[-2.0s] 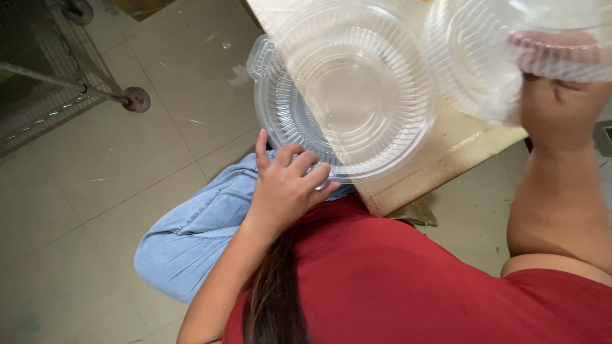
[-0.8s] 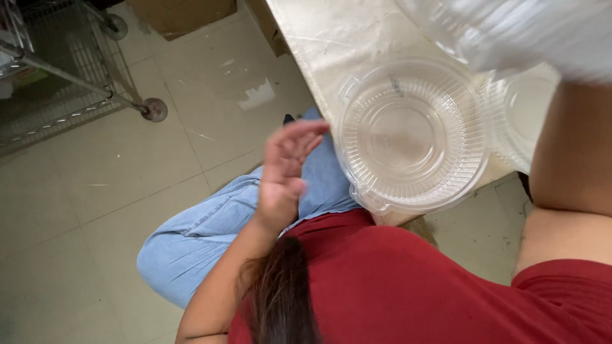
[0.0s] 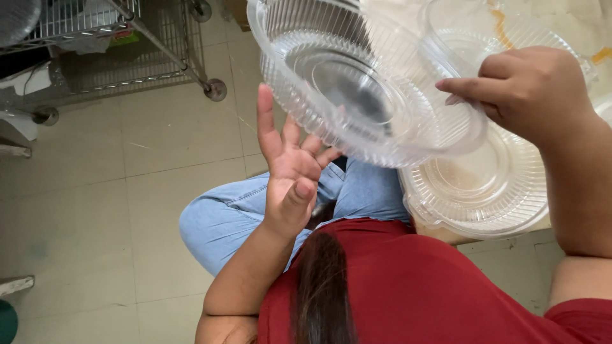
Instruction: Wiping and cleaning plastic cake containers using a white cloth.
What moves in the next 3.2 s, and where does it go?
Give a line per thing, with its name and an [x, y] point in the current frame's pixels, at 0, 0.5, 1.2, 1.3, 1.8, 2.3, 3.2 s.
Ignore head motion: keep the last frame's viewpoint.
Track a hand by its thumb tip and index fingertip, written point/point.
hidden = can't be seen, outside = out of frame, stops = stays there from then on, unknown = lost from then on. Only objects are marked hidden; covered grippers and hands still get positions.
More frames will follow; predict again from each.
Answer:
clear hinged plastic cake container: [488, 177] [488, 177] outside outside outside outside outside
clear hinged plastic cake container: [402, 76] [431, 86] [384, 63] [389, 65] [452, 108] [470, 127] [478, 146]
white cloth: hidden [489, 96] [559, 265] [574, 263] hidden hidden [560, 164]
left hand: [304, 185]/[260, 91] [299, 177]/[261, 105] [248, 162]/[233, 94] [251, 162]/[236, 95] [303, 172]/[289, 112] [338, 173]/[322, 128] [304, 157]/[297, 128]
right hand: [452, 95]/[444, 85] [447, 147]/[441, 121] [506, 216]/[512, 186] [532, 213]/[541, 186] unknown

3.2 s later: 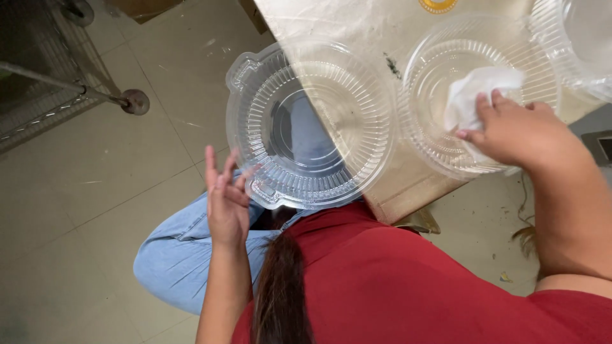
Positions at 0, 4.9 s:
clear hinged plastic cake container: [394, 110] [391, 77]
white cloth: [478, 100] [398, 78]
left hand: [226, 175]/[212, 145] [278, 332]/[282, 323]
right hand: [457, 129]/[474, 92] [395, 101]/[384, 80]

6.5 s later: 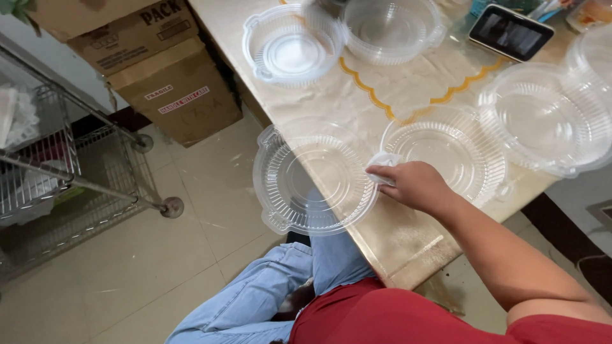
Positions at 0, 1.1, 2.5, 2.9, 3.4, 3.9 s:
clear hinged plastic cake container: [378, 170] [376, 170] [352, 170] stops
white cloth: [382, 166] [382, 166] [414, 135] [421, 129] [405, 145] [405, 142]
right hand: [380, 188]/[369, 169] [377, 188]/[366, 170] [414, 165]/[406, 140] [412, 163]/[413, 144] [396, 159]/[394, 135] [389, 162]/[390, 132]

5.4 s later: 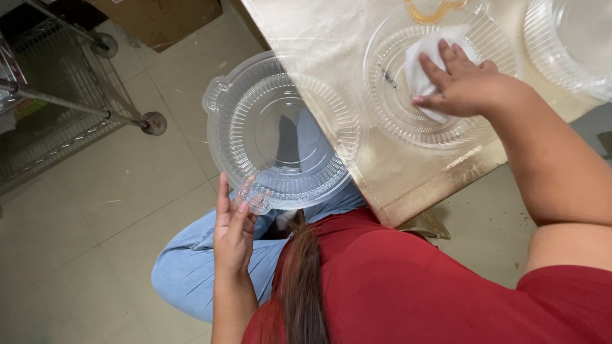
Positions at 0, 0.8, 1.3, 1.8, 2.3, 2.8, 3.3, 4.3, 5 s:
white cloth: [435, 69] [439, 58] [425, 76] [417, 75] [432, 64] [439, 88] [392, 79] [394, 106] [418, 74]
left hand: [245, 205]/[227, 174] [229, 202]/[240, 177] [227, 201]/[242, 185] [251, 201]/[262, 195] [253, 200]/[265, 195] [251, 200]/[265, 196] [250, 200]/[265, 197] [251, 201]/[266, 199] [318, 229]/[327, 224]
right hand: [415, 101]/[422, 57] [409, 107]/[427, 50] [413, 116]/[412, 75] [409, 105]/[398, 75] [407, 89]/[417, 48] [415, 115]/[422, 73] [391, 115]/[382, 79] [408, 125]/[395, 108] [406, 104]/[406, 62]

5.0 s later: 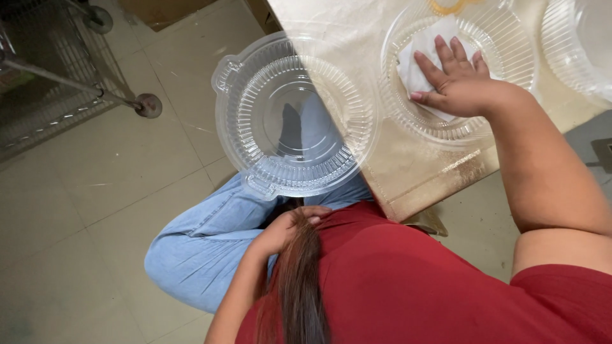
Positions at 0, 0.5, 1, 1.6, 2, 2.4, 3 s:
left hand: [318, 218]/[327, 213] [337, 256]/[361, 242] [342, 257]/[364, 228] [317, 216]/[321, 212] [290, 277]/[303, 263] [263, 301]/[260, 294] [219, 257]/[211, 261]
right hand: [416, 97]/[418, 55] [415, 96]/[419, 54] [415, 97]/[418, 55] [413, 96]/[416, 53] [417, 91]/[422, 47] [412, 88]/[415, 40] [413, 85]/[409, 47]

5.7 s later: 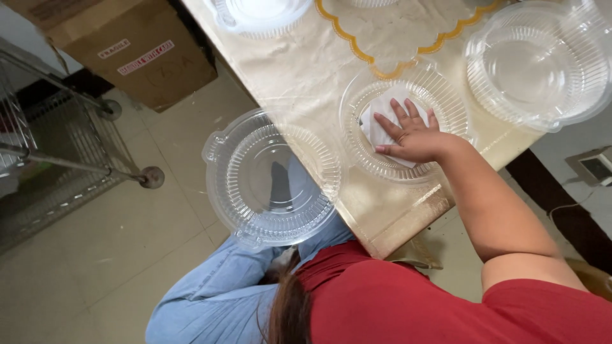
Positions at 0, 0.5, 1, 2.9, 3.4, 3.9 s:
right hand: [377, 150]/[376, 116] [373, 149]/[370, 114] [380, 140]/[380, 105] [379, 148]/[379, 112] [385, 139]/[383, 105] [387, 146]/[386, 111]

